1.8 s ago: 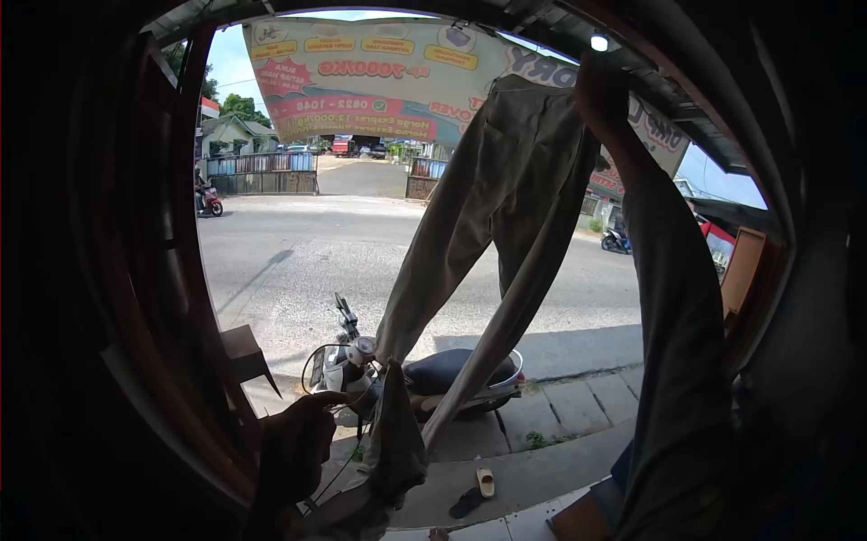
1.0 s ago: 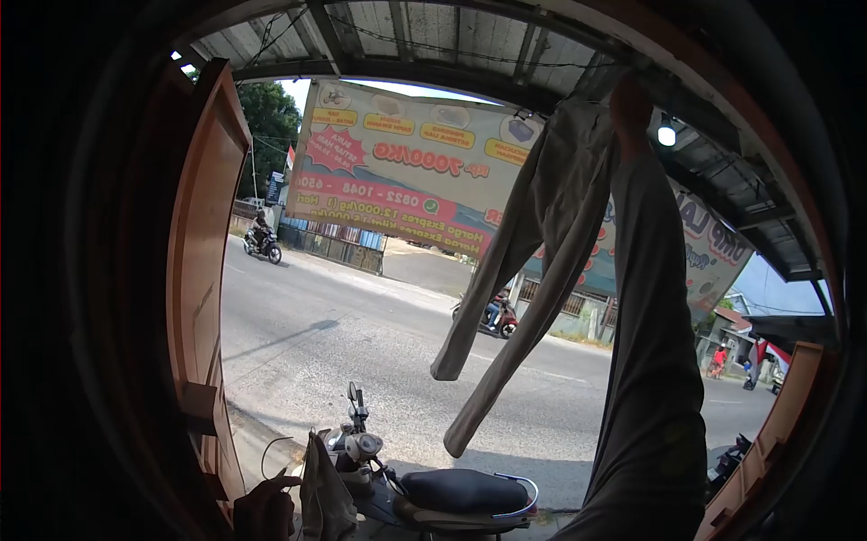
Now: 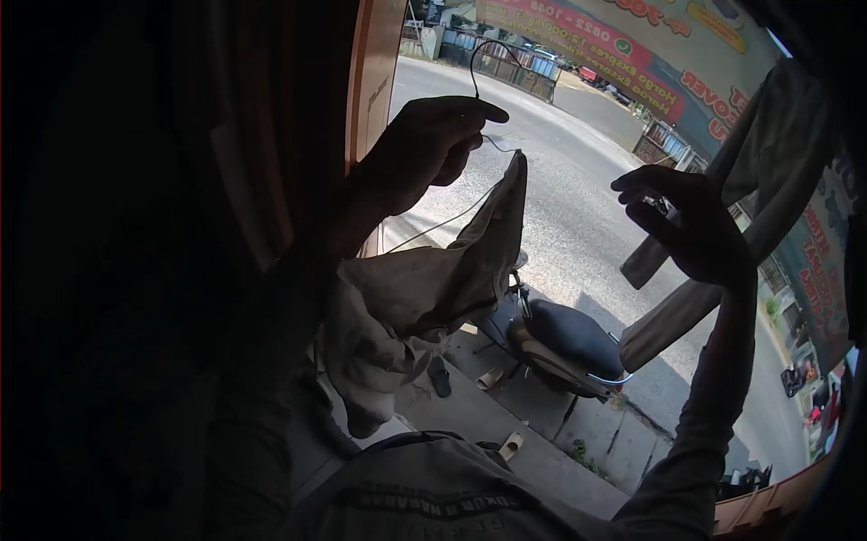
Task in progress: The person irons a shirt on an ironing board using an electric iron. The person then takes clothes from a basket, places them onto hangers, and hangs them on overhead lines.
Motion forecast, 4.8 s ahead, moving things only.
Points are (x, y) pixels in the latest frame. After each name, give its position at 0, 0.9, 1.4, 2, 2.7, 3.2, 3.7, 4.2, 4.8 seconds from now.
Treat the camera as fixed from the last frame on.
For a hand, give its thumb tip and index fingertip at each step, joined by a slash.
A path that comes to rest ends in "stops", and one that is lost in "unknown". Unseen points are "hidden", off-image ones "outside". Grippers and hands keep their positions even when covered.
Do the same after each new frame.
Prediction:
beige trousers on a wire hanger: (420, 291) (401, 334) (401, 321) (441, 313) (565, 131) (574, 17) outside outside (546, 35)
left hand: (479, 118)/(501, 120) (496, 123)/(517, 126) (484, 137)/(504, 137) (523, 116)/(535, 118) outside (354, 71)/(345, 40) (342, 72)/(344, 48) (339, 75)/(345, 51) (333, 64)/(338, 32)
right hand: (630, 206)/(624, 189) (422, 388)/(401, 365) (443, 358)/(455, 337) (517, 238)/(506, 231) outside unknown

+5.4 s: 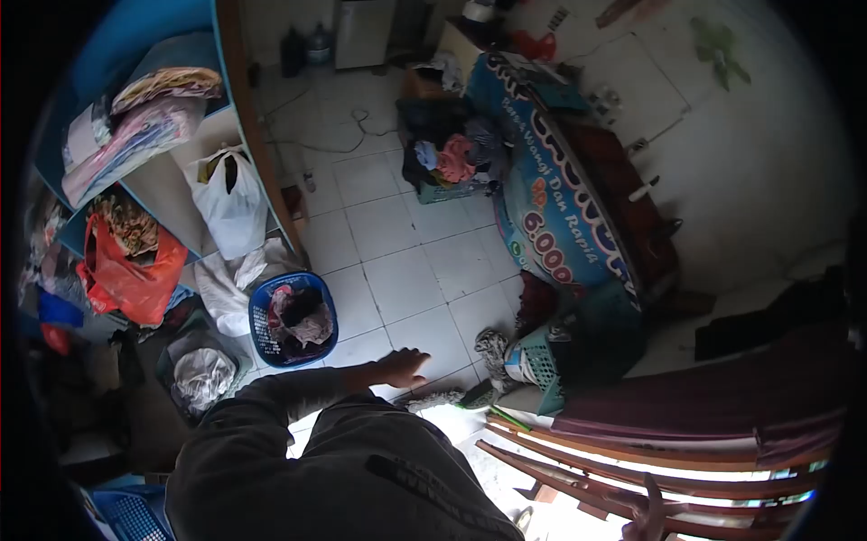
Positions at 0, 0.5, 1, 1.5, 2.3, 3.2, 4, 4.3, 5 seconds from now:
pink floral dress: (306, 319) (306, 319) (306, 320) (310, 325) (231, 194) (510, 36) outside outside outside
left hand: (423, 383)/(429, 358) (299, 352)/(294, 352) (316, 317)/(313, 323) (314, 332)/(311, 338) (117, 129)/(149, 93) outside outside outside outside
right hand: (628, 485)/(632, 452) (439, 284)/(442, 274) (489, 314)/(493, 314) (490, 325)/(492, 328) (287, 266)/(277, 236) (501, 88)/(518, 79) outside outside outside

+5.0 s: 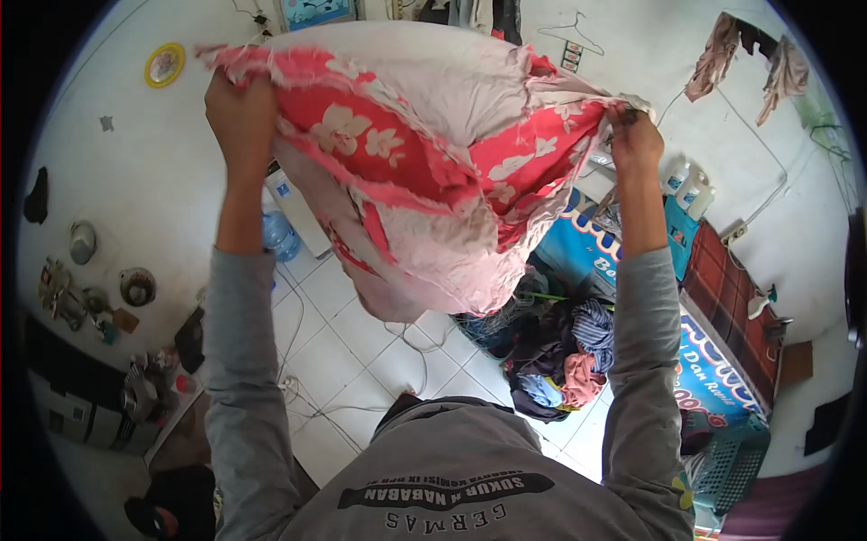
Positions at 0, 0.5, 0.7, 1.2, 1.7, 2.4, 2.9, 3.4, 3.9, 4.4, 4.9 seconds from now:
pink floral dress: (427, 176) (388, 136) (388, 141) (390, 165) (393, 167) (352, 197) (383, 193) (392, 135) (367, 96) (330, 111) (321, 92)
thin wire hanger: hidden hidden hidden hidden hidden hidden hidden hidden (490, 27) (388, 122) (372, 73)
left hand: (258, 59)/(245, 52) (258, 72)/(275, 78) (263, 38)/(270, 40) (342, 61)/(346, 44) (300, 94)/(315, 96) (363, 126)/(352, 125) (354, 157)/(355, 150) (379, 92)/(374, 101) (392, 53)/(393, 58) (321, 58)/(313, 65) (324, 61)/(320, 64)
right hand: (633, 109)/(628, 99) (571, 43)/(558, 39) (592, 57)/(600, 46) (514, 107)/(516, 101) (501, 109)/(502, 75) unknown

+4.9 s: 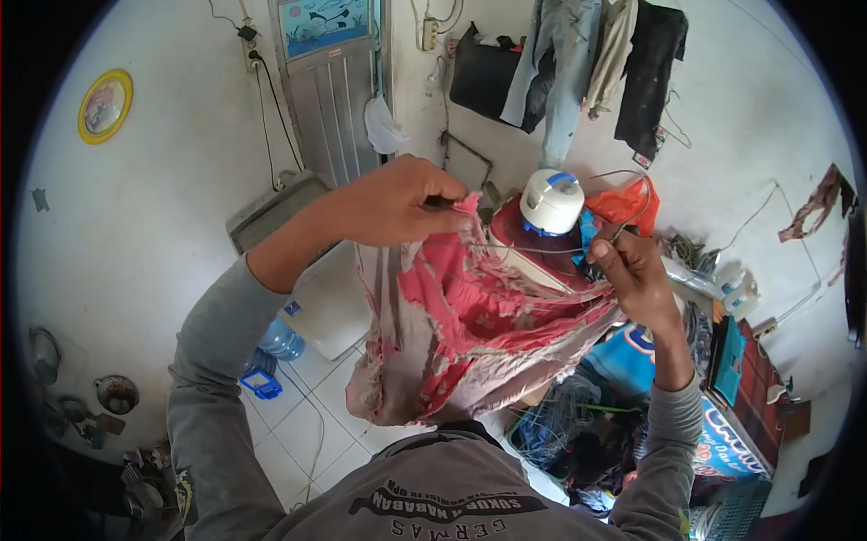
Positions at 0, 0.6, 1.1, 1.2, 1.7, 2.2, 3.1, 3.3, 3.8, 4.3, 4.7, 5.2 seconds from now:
pink floral dress: (467, 325) (487, 206) (495, 144) (488, 144) (489, 124) (479, 107) (492, 57) (489, 28) (501, 16) stops
thin wire hanger: (549, 253) (526, 128) (507, 71) (499, 72) (490, 53) (482, 48) outside outside outside outside stops
light blue jeans on a wire hanger: (558, 68) (558, 68) (558, 68) (558, 68) (558, 68) (558, 68) (558, 68) (558, 68) (558, 68) (558, 68) (561, 14) (535, 40)
left hand: (467, 226)/(443, 218) (473, 94)/(467, 99) (466, 57)/(463, 60) (469, 57)/(464, 60) (461, 49)/(459, 47) (450, 27)/(453, 28) (454, 8)/(453, 2) (479, 54)/(478, 38) (459, 170)/(461, 164) (444, 166)/(447, 170) (520, 78)/(521, 58) outside
right hand: (598, 245)/(598, 263) (547, 108)/(553, 120) (527, 58)/(530, 69) (515, 56)/(519, 67) (500, 31)/(510, 44) (509, 41)/(516, 45) outside outside outside outside outside outside

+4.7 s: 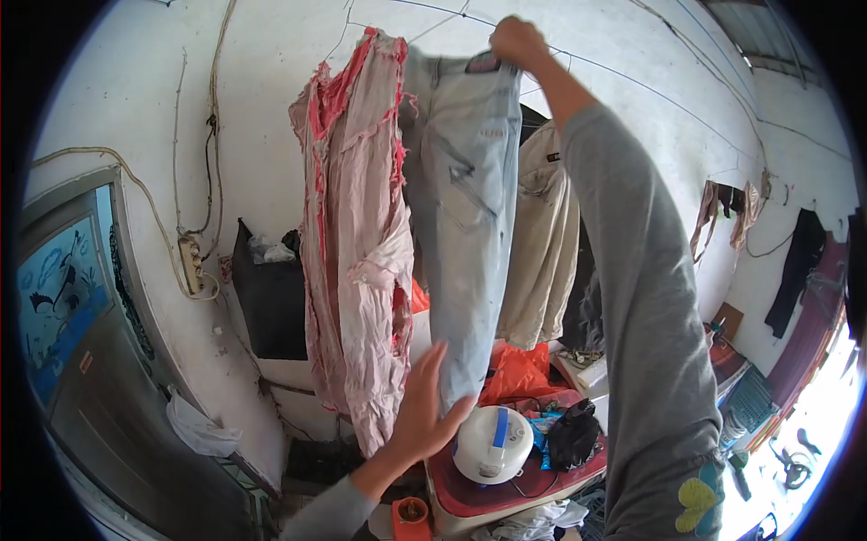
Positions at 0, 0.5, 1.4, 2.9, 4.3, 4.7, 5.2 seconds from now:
light blue jeans on a wire hanger: (463, 196) (473, 296) (321, 350) (369, 462) outside outside (747, 498)
khaki shorts on a wire hanger: (542, 243) (542, 243) (542, 243) (580, 380) hidden hidden (789, 482)
black shorts on a wire hanger: (585, 291) (585, 291) (585, 291) (561, 217) hidden hidden hidden
left hand: (470, 398)/(442, 347) (472, 128)/(452, 67) (163, 205)/(211, 219) (268, 339)/(287, 334) unknown
right hand: (498, 40)/(504, 38) (469, 60)/(458, 74) (541, 112)/(556, 102) (606, 108)/(608, 106) unknown

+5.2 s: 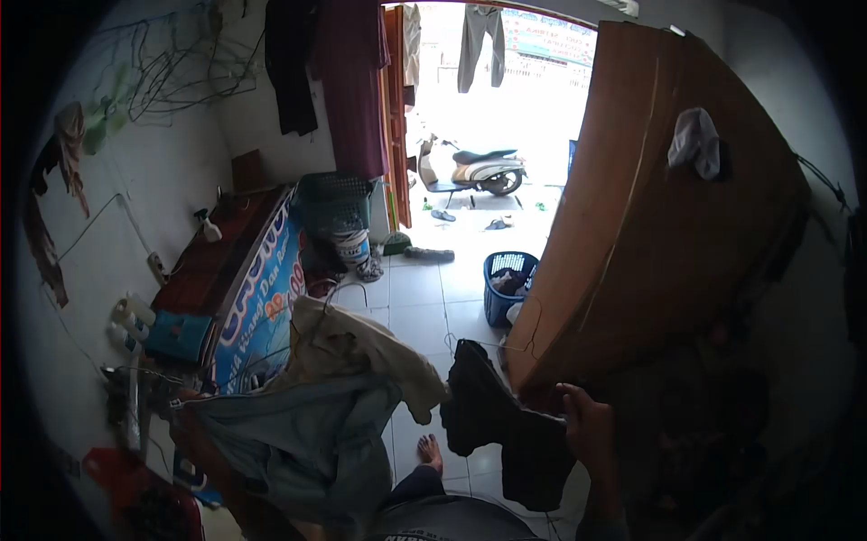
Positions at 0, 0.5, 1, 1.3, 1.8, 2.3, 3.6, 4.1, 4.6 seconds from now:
light blue jeans on a wire hanger: (298, 440) (302, 263) (308, 195) (303, 181) (290, 169) (295, 144) (281, 152) (287, 152) (289, 159)
khaki shorts on a wire hanger: (359, 352) (342, 220) (324, 174) (311, 164) (299, 156) (287, 139) (270, 151) (286, 156) (309, 176)
black shorts on a wire hanger: (508, 426) (452, 233) (406, 149) (362, 117) (329, 131) (329, 180) (305, 142) (305, 142) hidden
left hand: (182, 399)/(185, 392) (230, 221)/(216, 233) (255, 163)/(245, 178) (257, 154)/(246, 170) (252, 150)/(238, 164) (263, 136)/(265, 142) (255, 146)/(256, 151) (252, 147)/(254, 151) (249, 152)/(254, 158)
right hand: (568, 397)/(562, 386) (499, 212)/(495, 205) (428, 125)/(425, 126) (390, 93)/(385, 88) (349, 100)/(347, 99) (344, 193)/(342, 194) (296, 154)/(296, 154) (295, 133)/(291, 128) (299, 123)/(295, 128)

